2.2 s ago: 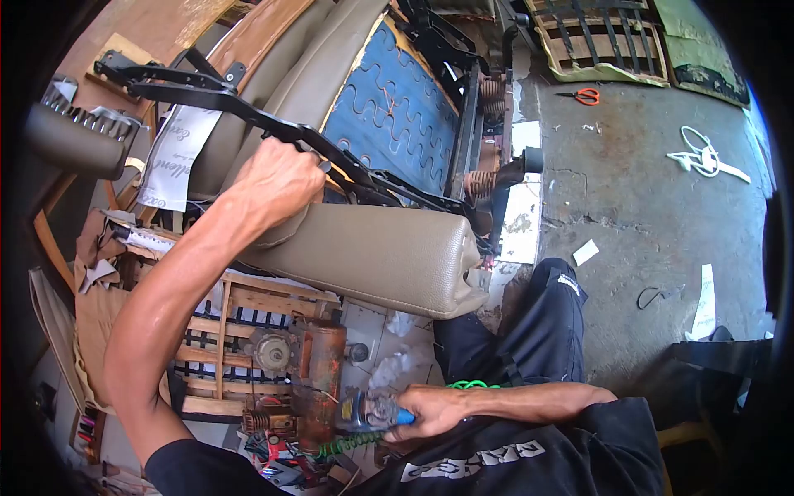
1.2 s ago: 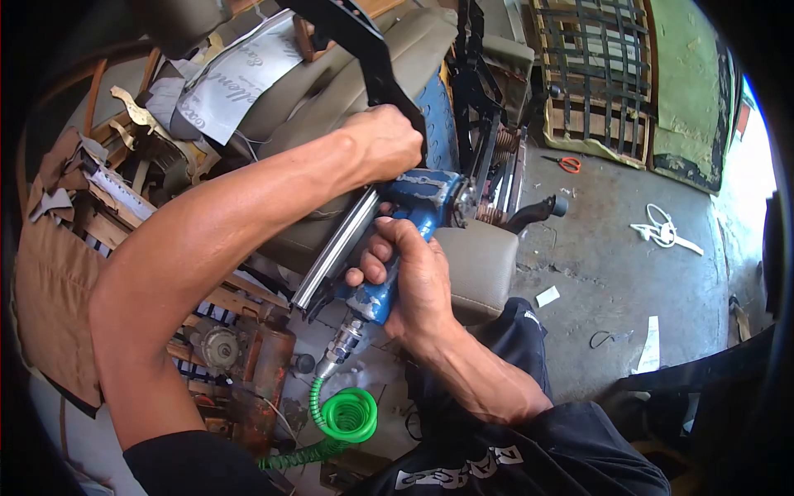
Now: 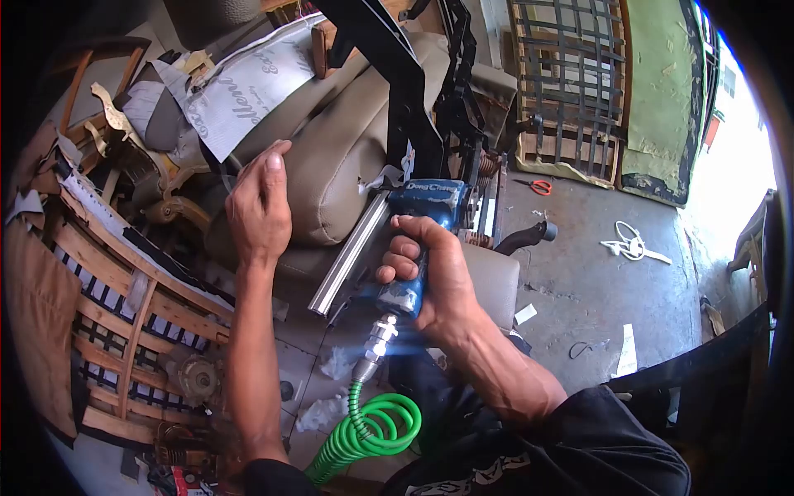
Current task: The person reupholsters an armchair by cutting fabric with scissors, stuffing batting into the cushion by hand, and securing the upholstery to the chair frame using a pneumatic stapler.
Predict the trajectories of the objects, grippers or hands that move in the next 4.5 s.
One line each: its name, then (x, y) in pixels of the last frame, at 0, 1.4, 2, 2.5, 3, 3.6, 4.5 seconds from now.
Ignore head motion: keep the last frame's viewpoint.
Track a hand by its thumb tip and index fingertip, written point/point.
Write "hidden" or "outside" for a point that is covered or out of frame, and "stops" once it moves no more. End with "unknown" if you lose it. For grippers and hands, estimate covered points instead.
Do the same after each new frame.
blue pneumatic stapler: (409, 226) (504, 250) (615, 300) (603, 332) (536, 359) (675, 269) (508, 444)
left hand: (273, 152)/(283, 141) (374, 187)/(388, 152) (302, 273)/(286, 233) (237, 187)/(247, 174) (253, 200)/(249, 190) (241, 111)/(195, 101) (215, 129)/(197, 136)
right hand: (405, 215)/(403, 223) (495, 279)/(464, 251) (614, 315)/(599, 292) (599, 322)/(594, 327) (527, 355)/(529, 361) (651, 304)/(651, 318) (553, 371)/(551, 370)

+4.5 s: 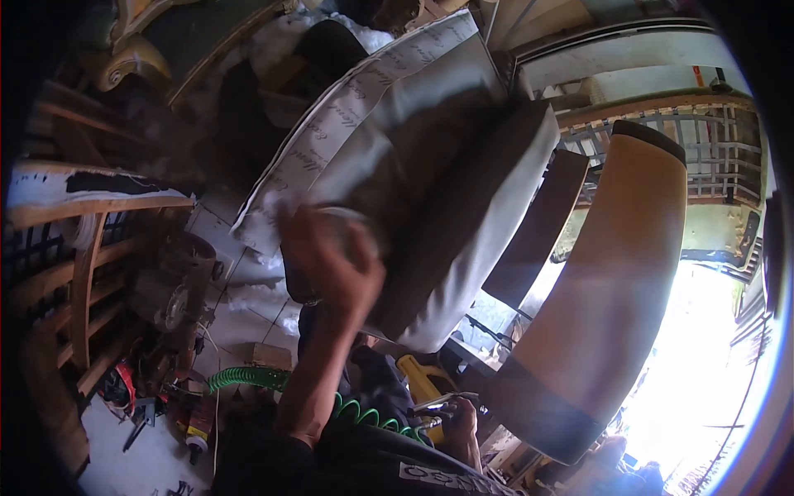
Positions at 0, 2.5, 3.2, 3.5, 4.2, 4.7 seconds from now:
blue pneumatic stapler: (440, 409) (460, 412) (554, 386) (572, 372) (629, 268) (548, 239)
left hand: (364, 223)/(319, 194) (435, 246)/(419, 241) (448, 314)/(430, 304) (424, 327)/(411, 313) (501, 239)/(486, 231) (504, 234)/(500, 228)
right hand: (455, 398)/(454, 396) (465, 400)/(456, 400) (556, 380)/(550, 383) (573, 366)/(569, 370) (626, 268)/(622, 272) (547, 252)/(545, 252)

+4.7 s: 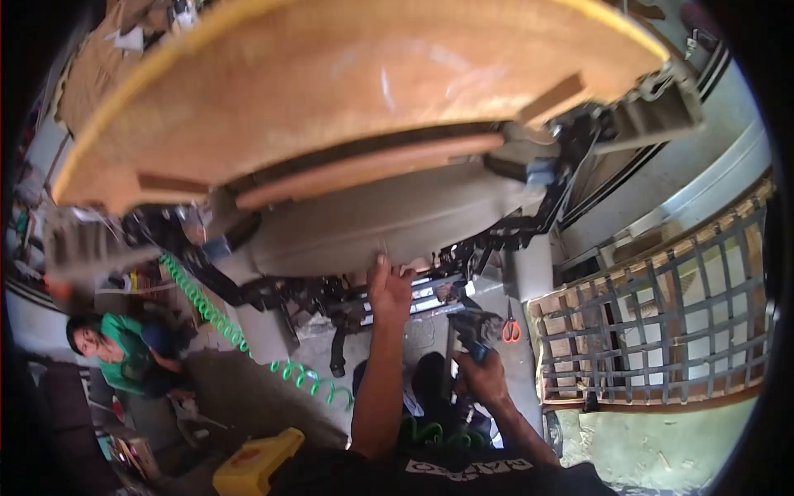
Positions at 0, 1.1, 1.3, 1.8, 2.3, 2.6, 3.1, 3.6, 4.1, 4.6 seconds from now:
blue pneumatic stapler: (471, 337) (433, 289) (405, 278) (397, 272) (392, 266) (387, 261) (365, 273) (360, 266) (332, 273) (337, 275)
left hand: (381, 255)/(380, 247) (373, 232)/(367, 230) (374, 228)/(374, 225) (375, 222)/(380, 217) (373, 216)/(375, 209) (374, 226)/(376, 216) (332, 244)/(338, 246) (304, 252)/(309, 250) (301, 246)/(301, 245) (240, 302)/(230, 297)
right hand: (456, 353)/(461, 362) (413, 306)/(421, 295) (394, 296)/(405, 280) (383, 288)/(395, 269) (380, 283)/(392, 268) (377, 277)/(387, 265) (362, 290)/(369, 268) (354, 286)/(361, 264) (333, 291)/(339, 267) (329, 294)/(332, 281)

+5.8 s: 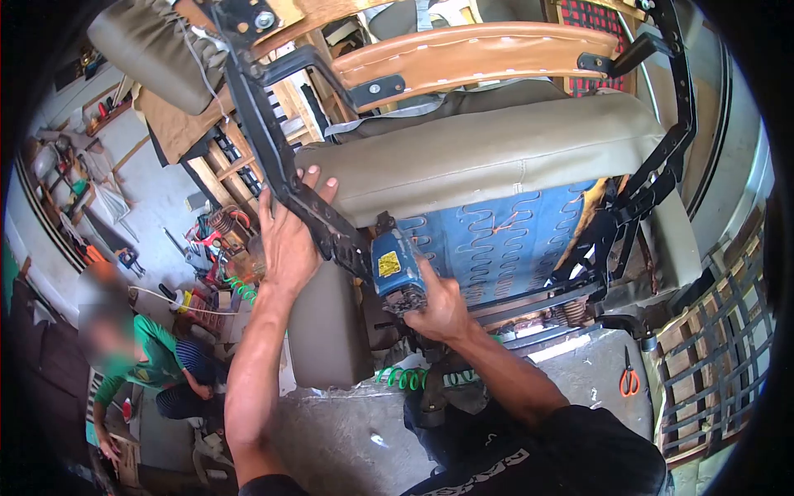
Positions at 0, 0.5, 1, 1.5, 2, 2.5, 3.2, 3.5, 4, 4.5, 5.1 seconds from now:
blue pneumatic stapler: (395, 268) (375, 272) (388, 275) (396, 266) (493, 283) (527, 361) (528, 359) (525, 341) (544, 329) (552, 338) (644, 404)
left hand: (329, 225)/(332, 177) (330, 231)/(334, 177) (327, 232)/(336, 179) (328, 233)/(337, 180) (267, 233)/(262, 217) (300, 227)/(290, 198) (321, 249)/(318, 238) (333, 258)/(337, 249) (341, 263)/(324, 263) (317, 245)/(313, 244) (303, 248)/(297, 229)
right hand: (409, 297)/(412, 248) (393, 303)/(399, 251) (401, 307)/(410, 257) (408, 296)/(421, 249) (453, 330)/(456, 317) (418, 421)/(400, 355) (421, 412)/(432, 359) (444, 390)/(449, 345) (484, 371)/(484, 333) (503, 374)/(504, 337) (654, 392)/(651, 389)

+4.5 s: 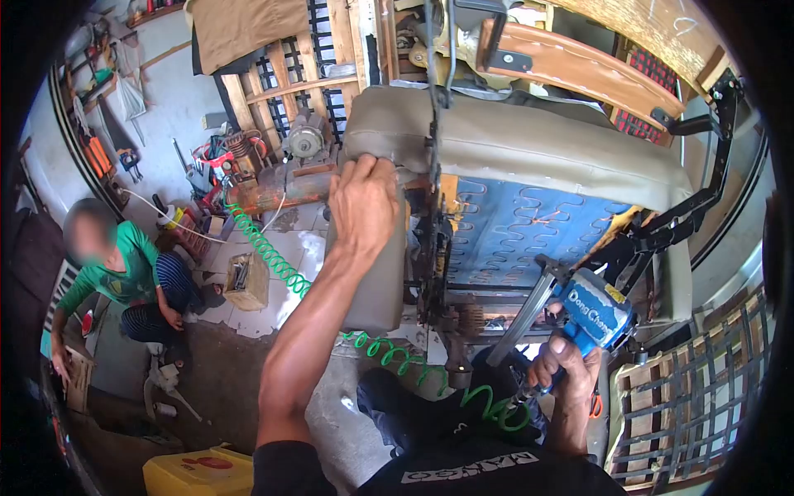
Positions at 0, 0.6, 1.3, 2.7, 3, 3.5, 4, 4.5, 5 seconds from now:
blue pneumatic stapler: (581, 322) (639, 408) (542, 407) stops
orange-handled scissors: (595, 404) (595, 404) (595, 404) (582, 428) (526, 385) (439, 277) (427, 249) stops
left hand: (392, 176)/(389, 173) (358, 180)/(358, 158) (386, 193)/(394, 180) (401, 192)/(400, 180) (399, 191)/(398, 182) (398, 179)/(394, 171) (400, 187)/(395, 183) (401, 186)/(386, 181) (398, 186)/(382, 184)
right hand: (557, 337)/(554, 307) (628, 410)/(625, 407) (569, 406)/(579, 407) (579, 431)/(582, 422) (533, 394)/(523, 362) (428, 280)/(426, 285) (419, 250)/(416, 273) (414, 246)/(414, 271) (416, 243)/(412, 267)

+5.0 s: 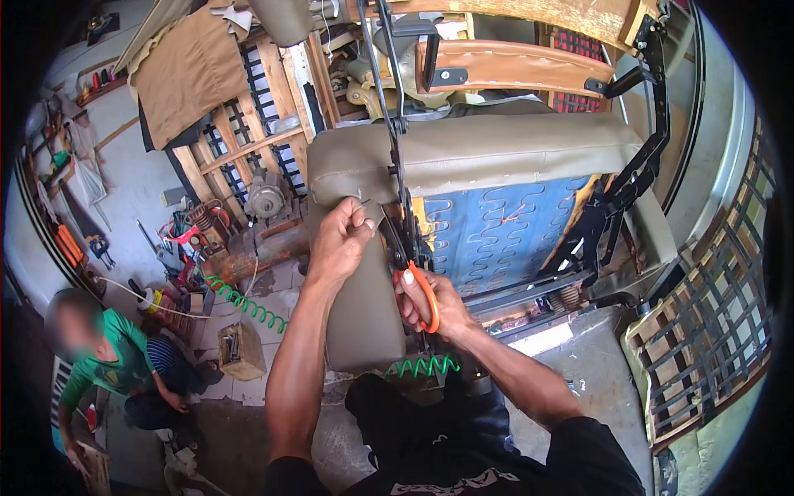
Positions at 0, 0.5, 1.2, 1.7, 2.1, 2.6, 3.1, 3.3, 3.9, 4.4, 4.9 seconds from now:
orange-handled scissors: (412, 269) (415, 275) (415, 272) (418, 271) (423, 279) (423, 275) (486, 320) (546, 368) (535, 449) hidden hidden
taupe vinyl scrap: (373, 213) (369, 216) (371, 223) (368, 224) (374, 227) (376, 229) (305, 266) hidden hidden hidden hidden
left hand: (370, 221)/(354, 222) (368, 225)/(351, 225) (370, 230)/(351, 234) (363, 232)/(347, 237) (372, 232)/(353, 238) (371, 240)/(351, 246) (292, 273)/(285, 269) (269, 234)/(260, 217) (349, 194)/(350, 152) (347, 184)/(353, 162) (346, 187)/(364, 179)
right hand: (401, 270)/(403, 294) (407, 276)/(412, 297) (408, 274)/(413, 296) (413, 274)/(419, 297) (420, 284)/(417, 301) (421, 283)/(422, 297) (475, 344)/(480, 326) (536, 372)/(543, 369) (536, 394)/(537, 396) (362, 255)/(359, 220) (380, 244)/(381, 214)

